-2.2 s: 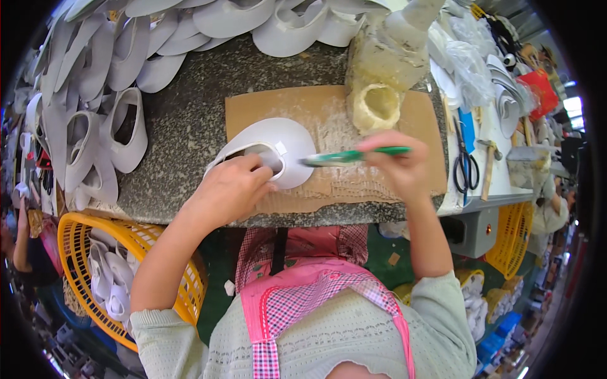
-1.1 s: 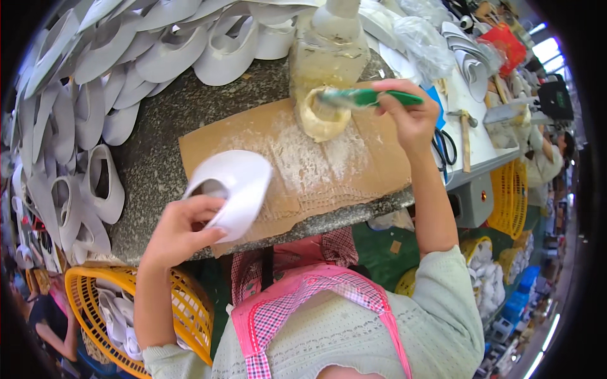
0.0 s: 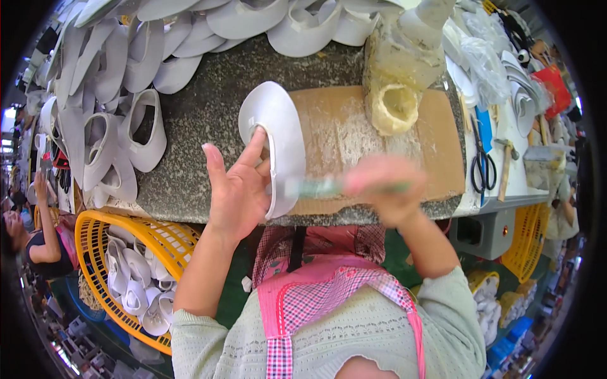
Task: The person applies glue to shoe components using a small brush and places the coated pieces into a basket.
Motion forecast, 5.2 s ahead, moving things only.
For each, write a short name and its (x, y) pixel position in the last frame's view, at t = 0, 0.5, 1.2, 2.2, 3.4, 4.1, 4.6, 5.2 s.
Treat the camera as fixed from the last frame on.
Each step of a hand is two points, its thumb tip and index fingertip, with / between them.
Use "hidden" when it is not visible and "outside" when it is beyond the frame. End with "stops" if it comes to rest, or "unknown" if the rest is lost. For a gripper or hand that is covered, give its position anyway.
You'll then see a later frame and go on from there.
green-handled glue brush: (337, 188) (431, 111) (390, 140) (383, 170) (415, 133) (455, 125) (442, 148) (316, 106)
white shoe upper: (274, 147) (279, 133) (285, 151) (301, 141) (326, 136) (331, 132) (312, 143) (270, 103)
left hand: (201, 144)/(268, 133) (267, 132)/(281, 140) (310, 153)/(297, 127) (308, 120)/(312, 120) (304, 151)/(312, 138) (298, 147)/(301, 116) (258, 147)/(259, 115) (241, 79)/(264, 56)
right hand: (348, 190)/(345, 179) (434, 118)/(432, 109) (410, 143)/(411, 131) (388, 181)/(388, 171) (433, 133)/(429, 122) (468, 127)/(469, 118) (461, 150)/(461, 139) (324, 127)/(316, 119)

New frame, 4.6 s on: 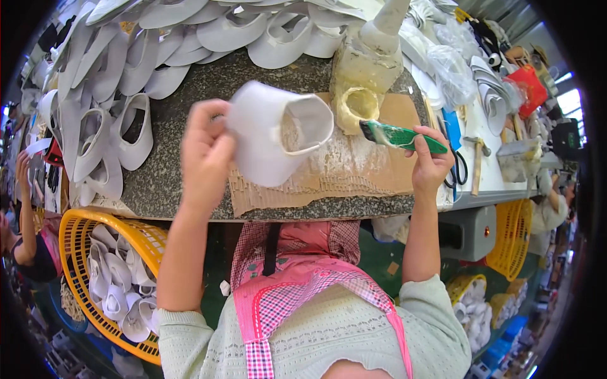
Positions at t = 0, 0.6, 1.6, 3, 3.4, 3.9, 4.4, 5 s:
green-handled glue brush: (402, 137) (284, 105) (318, 115) (252, 162) (266, 162) (330, 183) (326, 181) (360, 167)
white shoe upper: (278, 132) (242, 99) (287, 127) (245, 152) (251, 152) (223, 89) outside outside
left hand: (231, 136)/(233, 108) (220, 80)/(240, 62) (294, 203)/(292, 191) (247, 207)/(249, 193) (248, 206)/(251, 193) (193, 102)/(197, 100) outside (92, 138)/(82, 136)
right hand: (420, 137)/(420, 127) (291, 125)/(283, 116) (322, 113)/(319, 107) (276, 173)/(264, 176) (286, 174)/(278, 171) (348, 168)/(340, 163) (345, 170)/(338, 163) (375, 152)/(366, 148)

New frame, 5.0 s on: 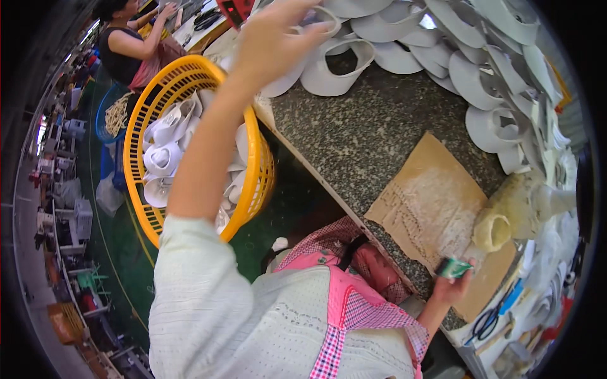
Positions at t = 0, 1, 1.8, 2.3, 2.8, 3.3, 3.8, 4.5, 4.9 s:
green-handled glue brush: (454, 268) (441, 249) (464, 263) (508, 262) (504, 276) (452, 248) (508, 259) (468, 240) (444, 249)
white shoe upper: hidden (249, 146) (186, 142) (458, 142) (429, 207) (417, 204) (430, 219) (445, 196) (436, 186)
left hand: (318, 35)/(302, 21) (234, 149)/(242, 134) (177, 145)/(177, 146) (404, 137)/(430, 133) (397, 220)/(404, 204) (397, 223)/(397, 216) (399, 226)/(411, 213) (443, 160)/(439, 180) (420, 133)/(432, 163)
right hand: (472, 270)/(470, 261) (463, 254)/(462, 243) (479, 277)/(481, 266) (512, 262)/(517, 258) (502, 284)/(509, 279) (463, 242)/(463, 234) (500, 261)/(505, 254) (476, 253)/(482, 244) (453, 255)/(459, 248)

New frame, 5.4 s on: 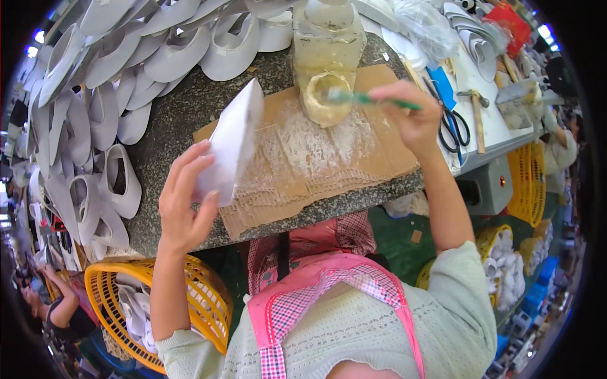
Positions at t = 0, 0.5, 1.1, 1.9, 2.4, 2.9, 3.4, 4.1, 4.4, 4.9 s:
green-handled glue brush: (372, 99) (369, 122) (404, 114) (282, 144) (288, 178) (282, 207) (263, 221) (399, 92) (371, 130) (272, 148)
white shoe upper: (230, 144) (269, 173) (249, 174) (241, 169) (248, 165) (246, 171) (254, 171) (294, 171) (224, 166) (223, 142)
left hand: (213, 189)/(207, 153) (236, 237)/(251, 185) (236, 240)/(227, 223) (162, 165)/(247, 141) (175, 152)/(254, 134) (198, 198)/(194, 190) (218, 208)/(220, 205) (267, 202)/(277, 180) (191, 181)/(191, 153) (191, 150)/(203, 118)
right hand: (379, 104)/(375, 95) (376, 121)/(371, 111) (418, 111)/(415, 102) (306, 158)/(302, 147) (312, 181)/(305, 173) (293, 214)/(285, 205) (298, 215)/(282, 212) (403, 101)/(401, 90) (387, 130)/(384, 118) (289, 158)/(275, 153)

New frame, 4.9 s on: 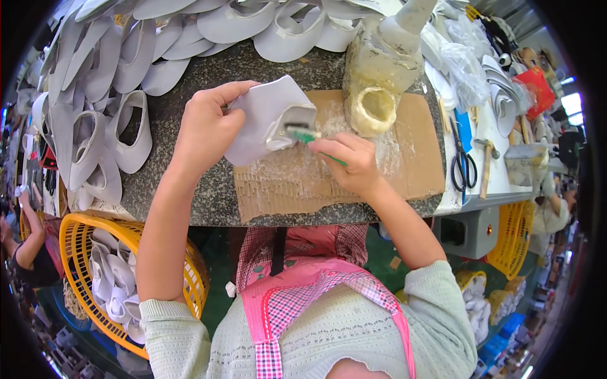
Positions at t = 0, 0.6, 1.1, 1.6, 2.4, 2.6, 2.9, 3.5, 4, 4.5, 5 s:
green-handled glue brush: (311, 140) (421, 135) (339, 155) (290, 167) (283, 183) (282, 180) (298, 171) (370, 198) (344, 189) (353, 184) (355, 144)
white shoe upper: (268, 119) (291, 130) (306, 141) (286, 159) (282, 160) (281, 161) (281, 160) (286, 149) hidden outside outside
left hand: (234, 117)/(254, 90) (298, 197)/(301, 178) (318, 210)/(317, 190) (273, 223)/(281, 207) (273, 223)/(276, 212) (273, 223)/(277, 212) (272, 222)/(276, 212) (265, 196)/(268, 196) unknown
right hand: (324, 155)/(314, 146) (433, 133)/(430, 125) (343, 137)/(341, 132) (309, 159)/(302, 150) (311, 190)/(301, 187) (301, 194)/(292, 191) (309, 182)/(303, 178) (372, 183)/(362, 179) (354, 177)/(345, 174) (373, 170)/(363, 164) (366, 151)/(363, 132)

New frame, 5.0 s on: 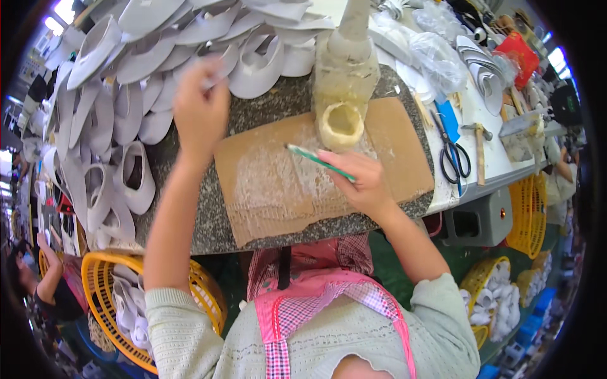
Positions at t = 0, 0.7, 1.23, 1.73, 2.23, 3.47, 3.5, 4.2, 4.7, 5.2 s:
green-handled glue brush: (321, 162) (336, 217) (411, 158) (390, 108) (399, 190) (427, 173) (432, 167) (410, 139) (410, 121) (374, 174)
left hand: (219, 86)/(216, 69) (281, 220)/(269, 189) (319, 230)/(323, 200) (338, 235)/(338, 199) unknown
right hand: (333, 166)/(326, 149) (368, 230)/(354, 219) (421, 168)/(421, 173) (395, 128)/(402, 120) (415, 199)/(423, 193) (427, 189)/(426, 173) (430, 180)/(428, 166) (411, 155)/(422, 153) (415, 140)/(418, 134) (392, 200)/(394, 194)

